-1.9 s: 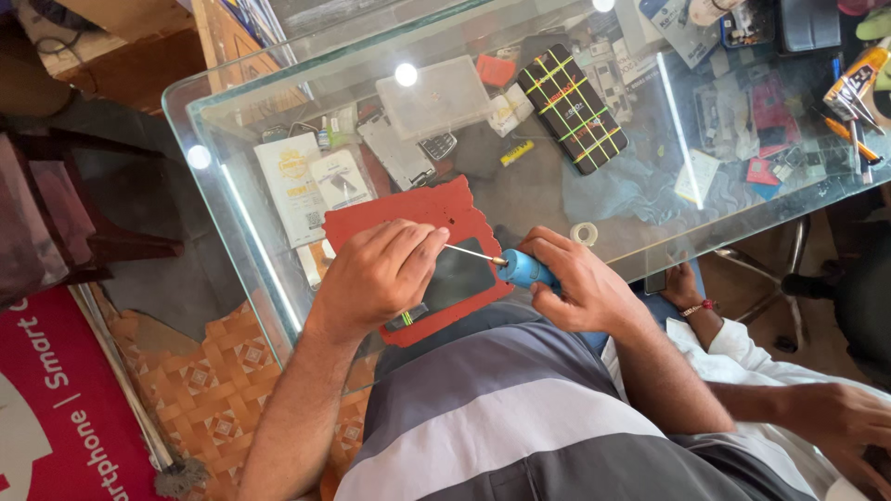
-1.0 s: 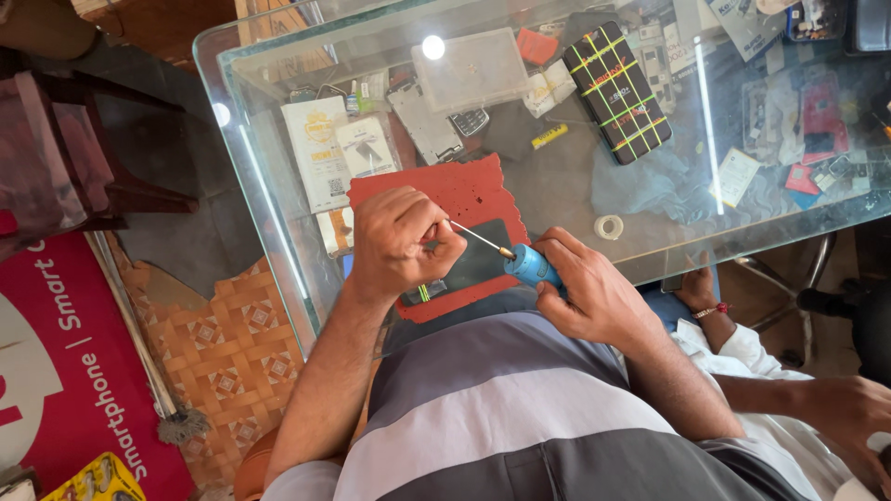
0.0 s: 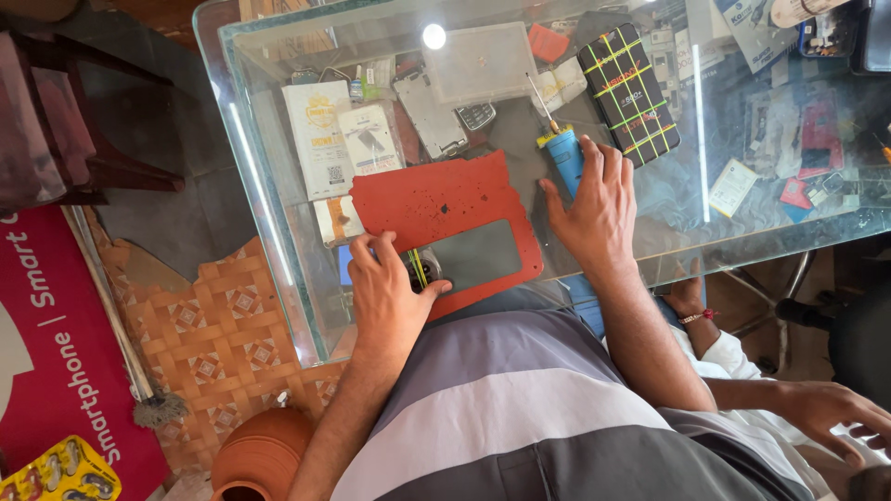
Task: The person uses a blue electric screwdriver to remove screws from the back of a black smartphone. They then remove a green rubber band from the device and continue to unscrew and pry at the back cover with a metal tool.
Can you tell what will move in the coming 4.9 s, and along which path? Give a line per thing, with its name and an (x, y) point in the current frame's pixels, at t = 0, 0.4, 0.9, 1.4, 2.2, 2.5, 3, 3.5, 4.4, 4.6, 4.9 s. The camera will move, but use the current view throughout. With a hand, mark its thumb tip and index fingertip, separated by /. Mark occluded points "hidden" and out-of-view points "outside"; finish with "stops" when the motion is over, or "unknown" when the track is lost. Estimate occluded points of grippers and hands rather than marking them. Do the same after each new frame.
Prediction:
blue electric screwdriver: (568, 163) (576, 169) (576, 169) (578, 166) (522, 297) (488, 303) (485, 298) (487, 301) stops
black smartphone with green rubber band: (459, 259) (463, 264) (497, 210) (422, 198) (357, 158) (356, 146) (346, 145) (346, 150) (343, 154) stops
left hand: (447, 286)/(390, 235) (437, 274)/(414, 244) (466, 269)/(430, 173) (334, 177)/(427, 149) (304, 166)/(401, 112) (294, 170)/(394, 84) (286, 181)/(403, 79) (288, 203)/(411, 92) (287, 216)/(413, 100) stops
right hand: (546, 185)/(584, 138) (536, 205)/(564, 158) (513, 230)/(517, 225) (566, 186)/(616, 146) (503, 313)/(510, 271) (482, 325)/(485, 275) (487, 321)/(489, 269) (490, 323)/(492, 272) stops

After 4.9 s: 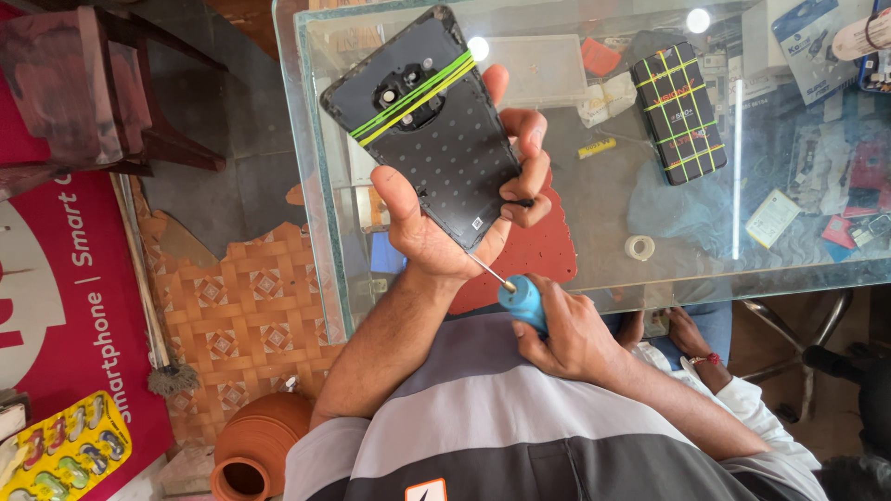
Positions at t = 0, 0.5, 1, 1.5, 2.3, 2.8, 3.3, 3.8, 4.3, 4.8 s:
blue electric screwdriver: (523, 303) (567, 277) (540, 280) (527, 286) (528, 301) (529, 304) stops
black smartphone with green rubber band: (426, 129) (447, 126) (484, 109) (474, 114) (451, 123) (430, 138) (420, 142) (411, 143) (419, 152) (418, 169)
left hand: (366, 185)/(494, 86) (472, 158)/(500, 118) (451, 156)/(505, 140) (414, 202)/(519, 147) (392, 247)/(519, 154) (393, 271)/(519, 157) (404, 272)/(527, 171) (402, 267)/(512, 156) (402, 272)/(532, 161) (398, 277)/(523, 166)
right hand: (522, 326)/(529, 275) (574, 293)/(544, 251) (536, 299)/(547, 251) (522, 311)/(534, 260) (523, 326)/(536, 274) (523, 329)/(535, 276) stops

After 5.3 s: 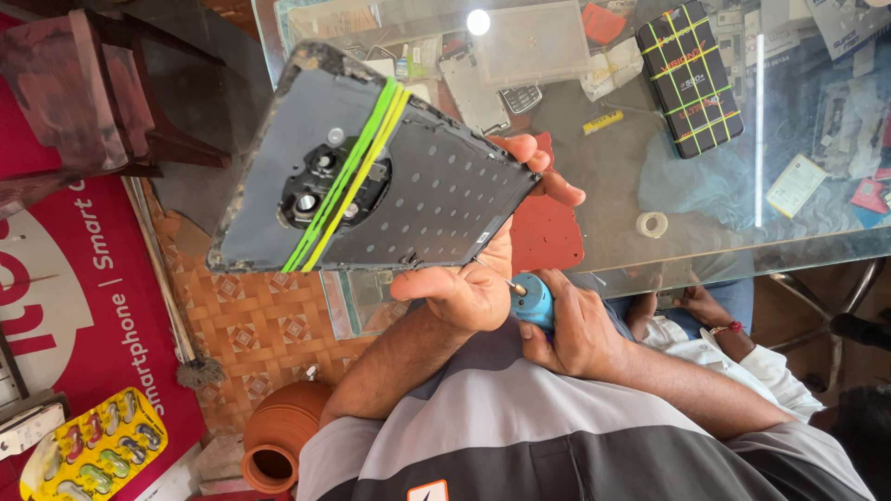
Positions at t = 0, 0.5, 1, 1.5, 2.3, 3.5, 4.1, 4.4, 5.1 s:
blue electric screwdriver: (533, 299) (533, 299) (532, 296) (532, 296) (533, 293) (550, 263) (543, 247) (532, 247) (525, 224)
black smartphone with green rubber band: (383, 178) (382, 183) (378, 177) (394, 192) (406, 208) (419, 139) (454, 133) (461, 131) (488, 149)
left hand: (385, 286)/(507, 161) (389, 290)/(502, 165) (391, 284)/(503, 160) (398, 290)/(499, 163) (406, 293)/(499, 161) (390, 177)/(453, 141) (429, 174)/(443, 141) (470, 188)/(451, 150) (453, 181)/(440, 152)
right hand: (526, 325)/(539, 273) (525, 325)/(537, 271) (526, 324)/(539, 271) (526, 322)/(539, 270) (528, 321)/(540, 267) (557, 309)/(526, 227) (542, 253)/(530, 242) (525, 255)/(525, 246) (517, 239)/(532, 185)

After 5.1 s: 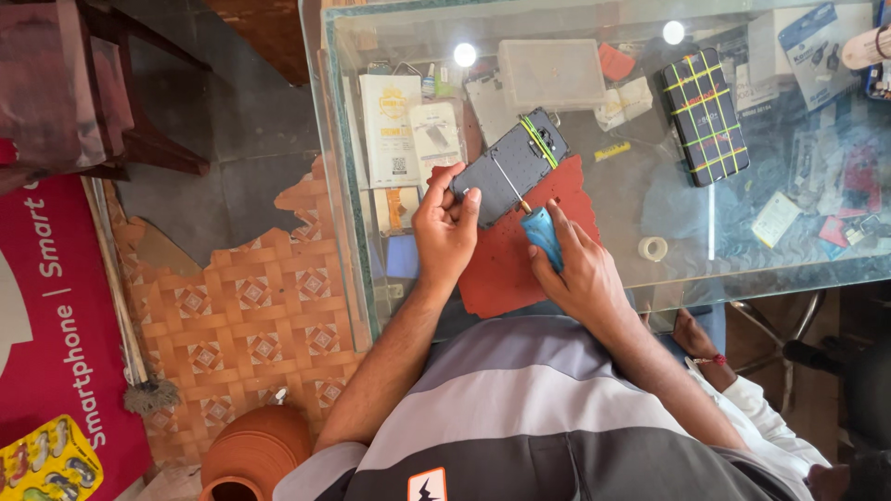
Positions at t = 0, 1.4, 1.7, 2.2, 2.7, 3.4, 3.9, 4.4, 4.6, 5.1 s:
blue electric screwdriver: (543, 238) (527, 253) (524, 254) (527, 253) (526, 254) (525, 255) (530, 255) (544, 252) stops
black smartphone with green rubber band: (508, 167) (524, 192) (524, 190) (523, 188) (522, 187) (526, 189) (514, 194) (405, 147) (419, 145) (420, 142)
left hand: (474, 194)/(462, 166) (479, 196)/(489, 182) (479, 198)/(487, 181) (479, 194)/(486, 178) (477, 193)/(485, 175) (478, 195)/(484, 174) (466, 194)/(468, 178) (458, 179)/(462, 169) (464, 182)/(469, 176) (474, 190)/(475, 189)
right hand: (535, 252)/(552, 202) (518, 266)/(532, 220) (520, 268)/(533, 221) (523, 270)/(536, 224) (521, 272)/(534, 227) (522, 271)/(535, 226) (529, 270)/(537, 228) (543, 268)/(550, 227) stops

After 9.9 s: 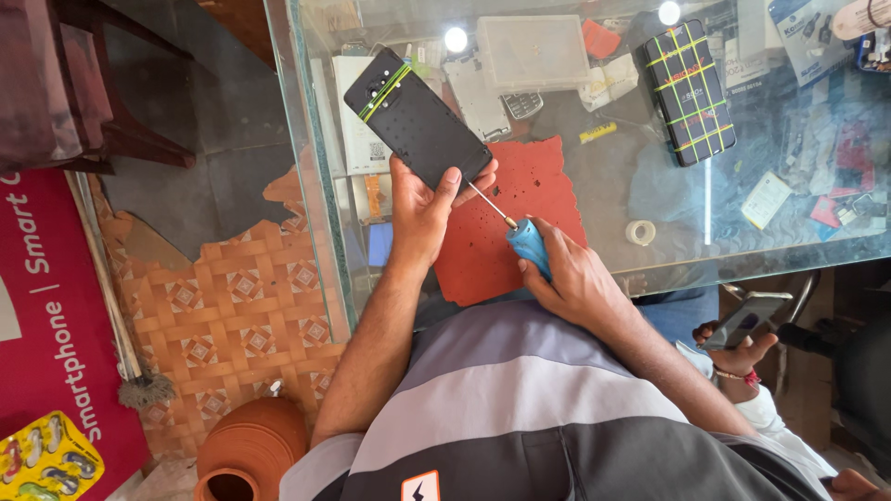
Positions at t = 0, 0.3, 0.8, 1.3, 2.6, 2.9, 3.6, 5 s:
black smartphone with green rubber band: (416, 122) (417, 115) (411, 118) (408, 118) (412, 121) (406, 124) (412, 120) (421, 101)
left hand: (458, 168)/(427, 133) (471, 172)/(435, 125) (469, 171)/(436, 129) (467, 173)/(438, 132) (477, 174)/(441, 141) (476, 173)/(444, 147) (461, 168)/(442, 147) (474, 177)/(472, 169)

